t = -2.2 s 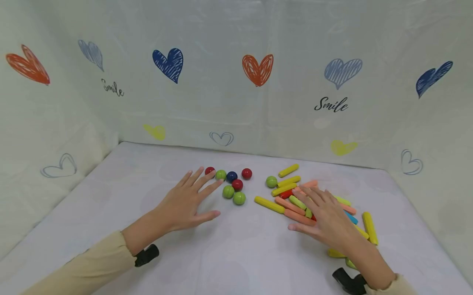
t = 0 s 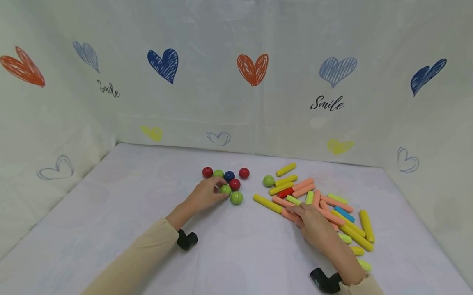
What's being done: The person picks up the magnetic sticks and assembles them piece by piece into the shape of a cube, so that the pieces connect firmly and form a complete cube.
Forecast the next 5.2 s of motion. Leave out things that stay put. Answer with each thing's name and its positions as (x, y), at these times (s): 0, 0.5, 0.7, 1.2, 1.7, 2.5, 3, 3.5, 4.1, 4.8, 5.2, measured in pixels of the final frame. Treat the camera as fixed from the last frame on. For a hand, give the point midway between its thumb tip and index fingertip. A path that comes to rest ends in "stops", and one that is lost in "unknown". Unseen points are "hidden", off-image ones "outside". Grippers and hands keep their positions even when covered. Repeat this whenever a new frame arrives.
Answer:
green magnetic ball: (225, 191) (220, 191) (219, 195) (227, 210) (229, 223) (230, 226) stops
long pink magnetic stick: (291, 216) (292, 217) (291, 217) (290, 216) (289, 215) (289, 213) (291, 209) (295, 204) (301, 195) (249, 231) (247, 228)
long yellow magnetic stick: (268, 204) (268, 204) (268, 204) (268, 204) (268, 204) (268, 202) (269, 198) (272, 194) (260, 212) stops
left hand: (225, 192) (220, 192) (219, 198) (226, 212) (229, 225) (229, 228) stops
right hand: (290, 217) (289, 216) (289, 217) (288, 216) (288, 217) (289, 215) (292, 211) (296, 207) (302, 198) (247, 235) (245, 232)

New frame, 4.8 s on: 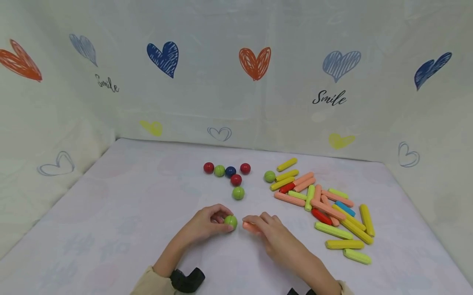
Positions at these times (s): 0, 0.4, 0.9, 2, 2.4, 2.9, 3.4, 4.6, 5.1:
long pink magnetic stick: (251, 227) (249, 223) (242, 223) (251, 224) (251, 224) (251, 224) (251, 224) (254, 226) (256, 229)
green magnetic ball: (238, 193) (238, 193) (238, 193) (238, 193) (238, 193) (238, 193) (245, 199) (282, 225) (280, 230)
right hand: (249, 230) (247, 228) (238, 226) (247, 207) (237, 196) (234, 196) (241, 200) (280, 226) (279, 232)

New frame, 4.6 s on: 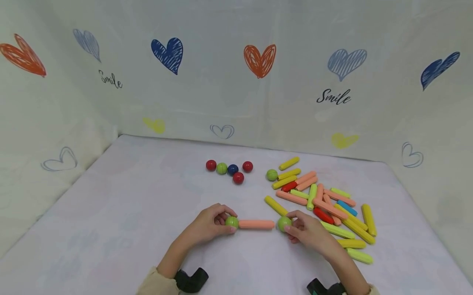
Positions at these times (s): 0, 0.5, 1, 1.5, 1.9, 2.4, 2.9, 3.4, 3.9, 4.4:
green magnetic ball: (232, 223) (234, 224) (233, 227) (233, 228) (233, 228) (233, 229) (230, 233) (232, 238) stops
long pink magnetic stick: (256, 225) (259, 227) (258, 231) (258, 232) (258, 232) (258, 232) (256, 237) (258, 241) stops
green magnetic ball: (285, 224) (283, 229) (283, 234) (283, 234) (283, 234) (283, 234) (281, 240) (285, 244) stops
left hand: (234, 225) (236, 227) (234, 231) (235, 231) (235, 231) (234, 232) (231, 237) (228, 205) (234, 176) (238, 179)
right hand: (282, 225) (281, 231) (288, 222) (280, 213) (281, 215) (280, 219) stops

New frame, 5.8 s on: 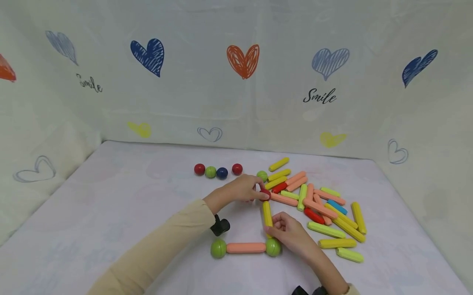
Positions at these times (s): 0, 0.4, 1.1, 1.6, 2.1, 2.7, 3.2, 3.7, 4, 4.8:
long pink magnetic stick: (321, 209) (321, 209) (321, 209) (320, 208) (319, 207) (307, 197) (248, 189) (236, 199) (241, 201) (245, 199)
left hand: (264, 198) (265, 200) (232, 231) (218, 248) stops
right hand: (266, 229) (265, 227) (268, 224) (301, 203) (324, 212) (311, 205) (253, 195) (240, 202) (247, 204) (250, 205)

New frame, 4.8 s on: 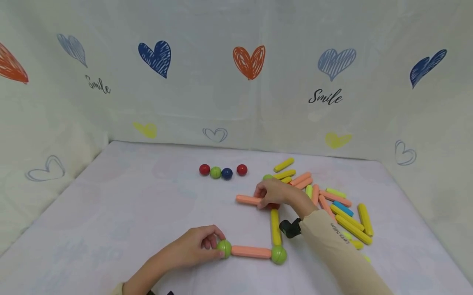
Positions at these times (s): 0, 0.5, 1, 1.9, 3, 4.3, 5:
red magnetic ball: (205, 170) (205, 170) (205, 169) (204, 170) (228, 198) stops
long yellow magnetic stick: (358, 245) (358, 245) (358, 245) (358, 245) (358, 245) (358, 245) (342, 244)
left hand: (222, 250) (199, 179) (200, 166) (200, 170) (228, 200) stops
right hand: (255, 205) (254, 205) (255, 205) (256, 205) (254, 205) (317, 200) (345, 244)

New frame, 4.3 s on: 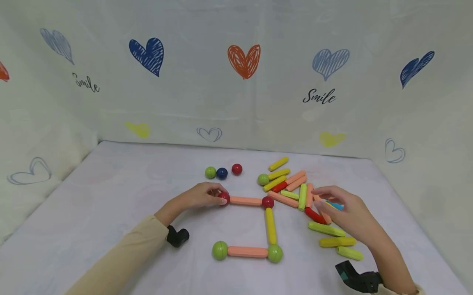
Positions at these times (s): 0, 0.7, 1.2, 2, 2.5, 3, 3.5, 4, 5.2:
long yellow magnetic stick: (338, 242) (338, 242) (338, 243) (331, 239) (282, 225) (232, 219) (221, 225) stops
right hand: (312, 199) (340, 242) (341, 245) (334, 244) (283, 236) (229, 223) (217, 228) (218, 227) (228, 215)

